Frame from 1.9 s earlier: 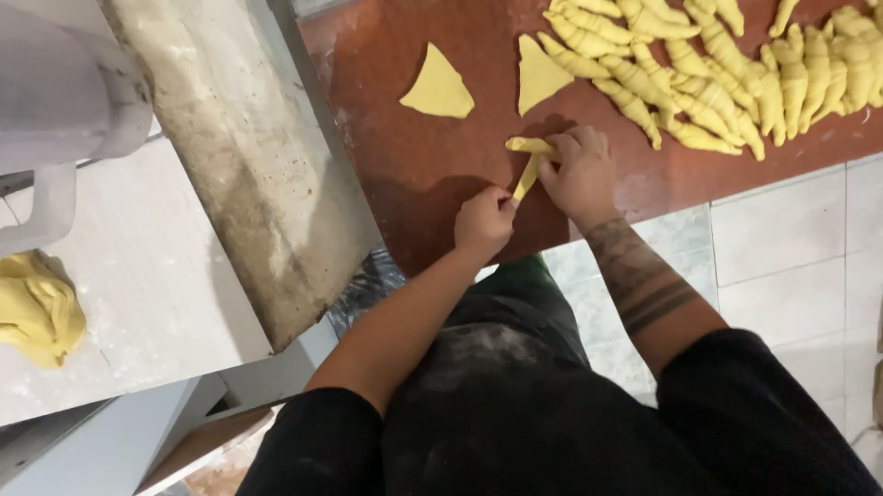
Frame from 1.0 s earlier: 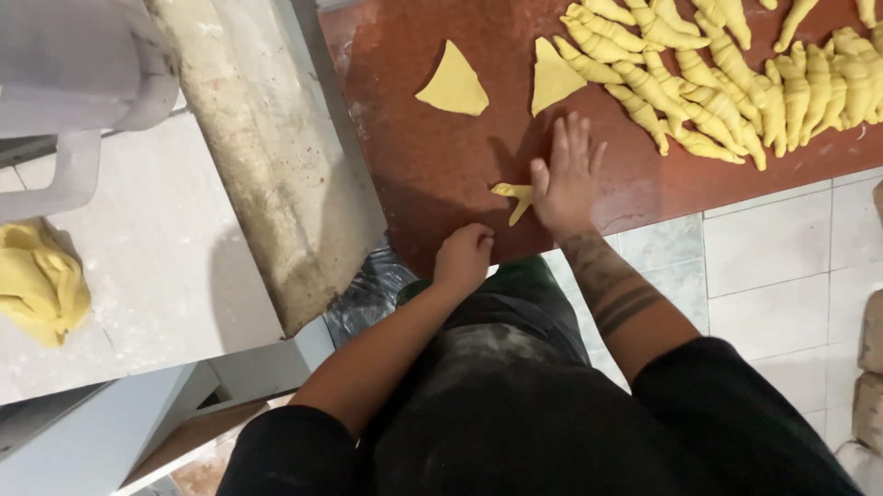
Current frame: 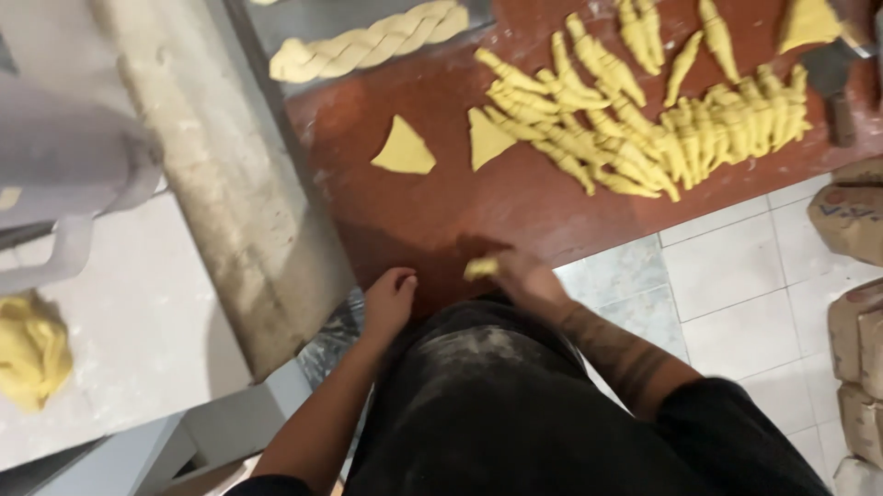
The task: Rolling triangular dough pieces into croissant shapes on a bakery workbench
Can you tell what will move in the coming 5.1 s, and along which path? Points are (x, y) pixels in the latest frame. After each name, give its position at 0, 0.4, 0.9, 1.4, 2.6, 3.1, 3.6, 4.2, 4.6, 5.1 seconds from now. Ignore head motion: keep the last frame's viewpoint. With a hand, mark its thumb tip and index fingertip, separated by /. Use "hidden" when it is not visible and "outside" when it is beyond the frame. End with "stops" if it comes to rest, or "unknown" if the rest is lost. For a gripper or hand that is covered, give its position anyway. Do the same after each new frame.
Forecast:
yellow croissant dough piece: (484, 267) outside (678, 75) stops
yellow croissant dough piece: (403, 150) (403, 150) (421, 153) (473, 225) (483, 246) (479, 235) (488, 216) (495, 221) (495, 217) (487, 226)
left hand: (410, 275)/(412, 271) (386, 198)/(377, 197) (424, 168)/(411, 163) (467, 198)/(460, 196) (445, 296)/(438, 312) (438, 289)/(438, 295) (464, 220)/(456, 222) (479, 217)/(488, 201) (471, 226)/(460, 210) (474, 277)/(465, 281)
right hand: (473, 276)/(473, 259) (791, 15)/outside (529, 139)/(528, 113) (467, 228)/(460, 210) (505, 179)/(522, 193) (494, 168)/(513, 179) (524, 185)/(532, 190) (523, 230)/(532, 207) (552, 219)/(554, 209) (473, 159)/(498, 122)

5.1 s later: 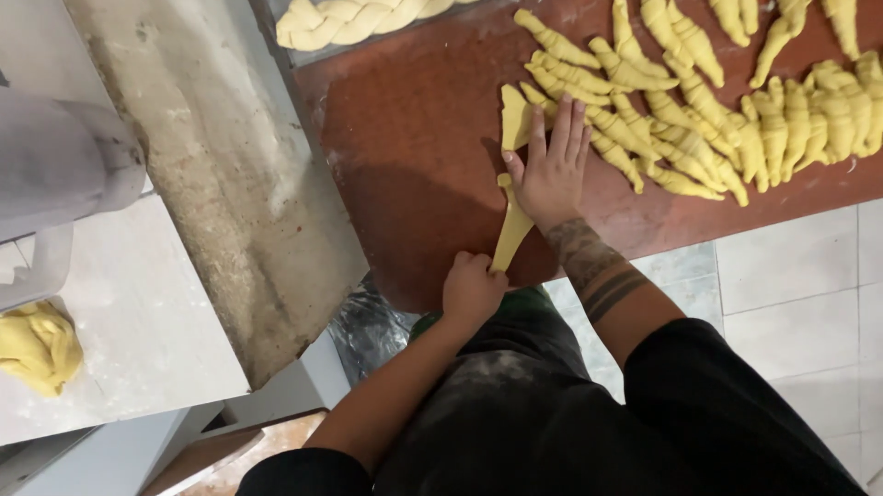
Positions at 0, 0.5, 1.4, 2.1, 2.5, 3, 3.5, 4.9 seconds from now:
yellow croissant dough piece: (515, 223) (482, 268) (532, 205) (488, 258) (492, 257) (530, 203) (495, 242) (495, 224)
left hand: (496, 274)/(487, 277) (470, 299)/(468, 302) (497, 267)/(501, 272) (473, 290)/(478, 295) (465, 299)/(469, 302) (505, 259)/(501, 269) (484, 273)/(486, 283) (481, 259)/(481, 277)
right hand: (504, 148)/(538, 105) (462, 215)/(497, 168) (541, 191)/(562, 171) (466, 222)/(509, 179) (489, 246)/(515, 208) (534, 201)/(554, 181) (495, 193)/(532, 157) (475, 219)/(508, 178)

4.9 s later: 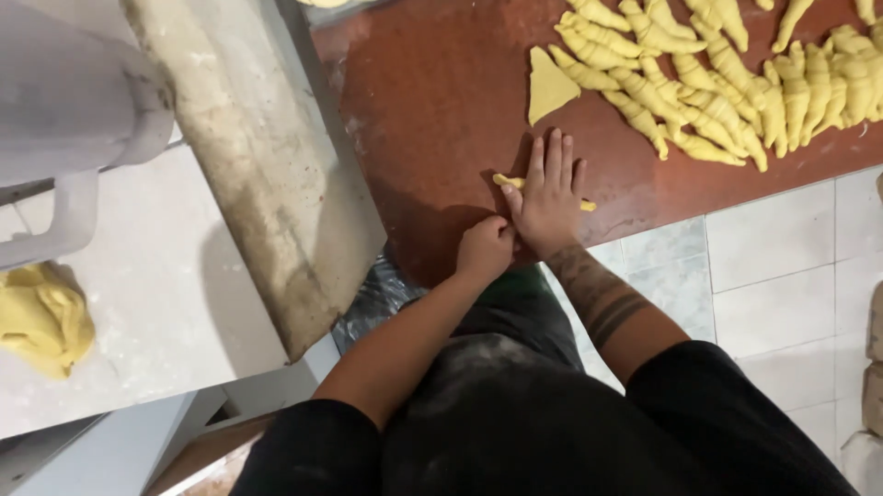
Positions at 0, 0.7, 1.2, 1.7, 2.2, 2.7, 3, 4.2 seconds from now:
yellow croissant dough piece: (524, 187) (492, 239) outside hidden hidden hidden hidden hidden
yellow croissant dough piece: hidden outside outside outside outside (585, 129) (527, 176) (534, 207)
left hand: (509, 226)/(508, 245) (443, 268)/(443, 263) (448, 233)/(448, 230) (485, 243)/(476, 240) (498, 218)/(491, 225) (585, 118)/(575, 109) (526, 178)/(511, 158) (530, 227)/(530, 232)
right hand: (503, 183)/(539, 139) (507, 244)/(503, 220) (832, 7)/outside outside outside (592, 144)/(597, 103) (528, 197)/(550, 156) (529, 184)/(526, 191)

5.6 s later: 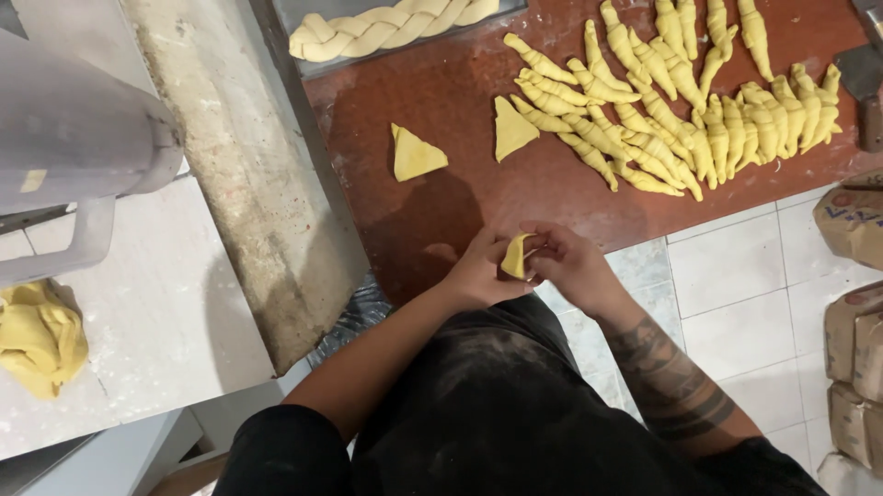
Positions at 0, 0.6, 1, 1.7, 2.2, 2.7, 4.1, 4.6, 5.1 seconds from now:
yellow croissant dough piece: (515, 256) (521, 269) (521, 225) (527, 215) (553, 206) (547, 204) (520, 224) (520, 210) (498, 225)
left hand: (529, 286)/(523, 261) (507, 283)/(499, 277) (496, 253)/(494, 267) (519, 187)/(519, 182) (517, 199)/(529, 186) (522, 238)/(513, 237) (499, 265)/(501, 267) (487, 242)/(493, 251) (476, 247)/(478, 257)
right hand: (534, 264)/(529, 228) (519, 236)/(513, 245) (526, 196)/(536, 192) (547, 210)/(554, 203) (568, 222)/(574, 200) (557, 157)/(571, 137) (545, 218)/(544, 211) (519, 152)/(557, 113) (489, 193)/(530, 157)

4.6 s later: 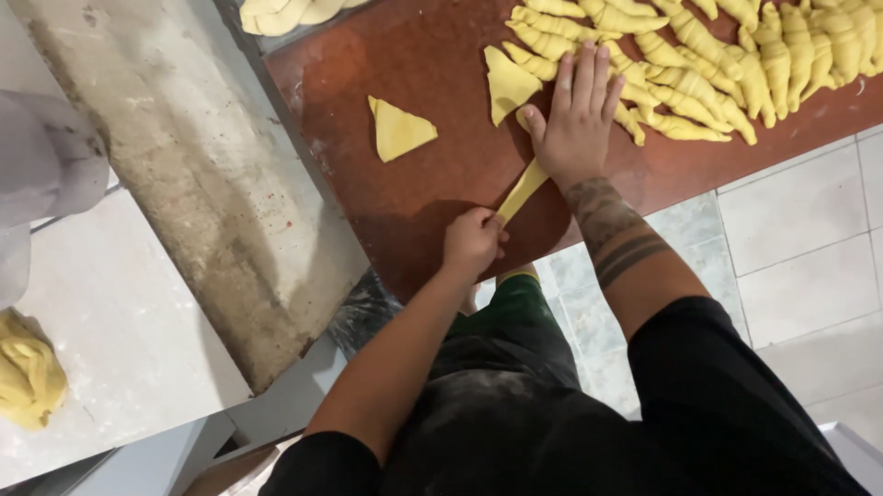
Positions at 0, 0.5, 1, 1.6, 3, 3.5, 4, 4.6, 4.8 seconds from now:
yellow croissant dough piece: (528, 179) (504, 198) (498, 199) (509, 217) (472, 234) (471, 235) outside outside outside
yellow dough triangle: (399, 130) (399, 130) (399, 130) (399, 130) (399, 130) (399, 130) (399, 130) (401, 135) (438, 137)
left hand: (497, 218)/(505, 228) (484, 226)/(489, 236) (489, 243)/(489, 241) (491, 257)/(490, 265) (454, 259)/(446, 260) (429, 266)/(429, 261) (447, 212)/(445, 210) (398, 139)/(377, 144) (441, 149)/(418, 144)
right hand: (523, 108)/(568, 53) (491, 161)/(539, 112) (501, 163)/(538, 120) (456, 195)/(493, 143) (445, 252)/(477, 204) (486, 251)/(492, 236) (816, 9)/outside (619, 172)/(610, 163) (587, 136)/(582, 127)

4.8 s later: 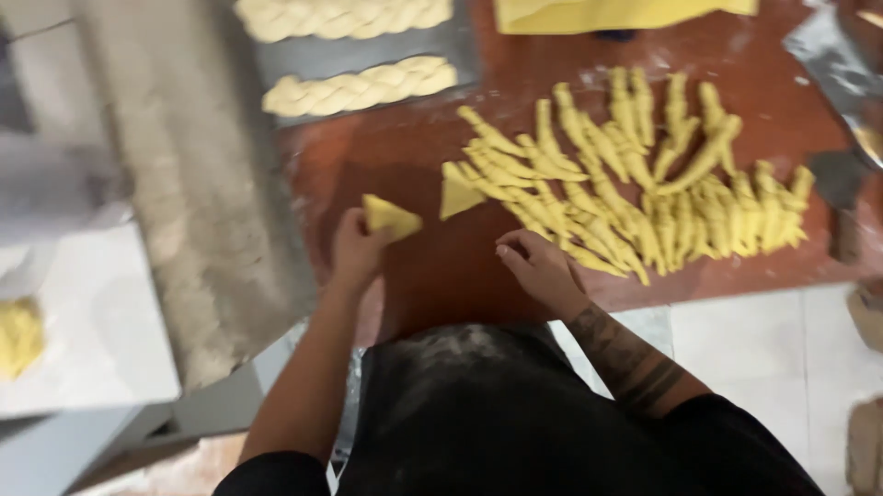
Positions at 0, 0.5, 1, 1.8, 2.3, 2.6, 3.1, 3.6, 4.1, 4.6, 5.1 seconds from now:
yellow dough triangle: (390, 219) (446, 258) (433, 296) (407, 324) (406, 346) (418, 325) (419, 324) (449, 289) (454, 269) (423, 296) (435, 302)
yellow dough triangle: hidden hidden (421, 279) (371, 229) stops
left hand: (391, 229)/(375, 220) (439, 274)/(433, 261) (381, 265)/(393, 265) (397, 336)/(408, 307) (390, 359)/(407, 335) (409, 344)/(413, 326) (419, 329)/(409, 334) (410, 316)/(414, 323) (418, 307)/(424, 308) (407, 317)/(414, 322) (400, 327)/(405, 324)
right hand: (498, 250)/(499, 241) (443, 292)/(454, 268) (446, 295)/(445, 291) (422, 353)/(422, 332) (400, 348)/(407, 322) (418, 327)/(425, 317) (424, 296)/(428, 310) (463, 252)/(483, 255) (467, 227)/(487, 232) (427, 238)/(473, 219) (464, 264)/(484, 260)

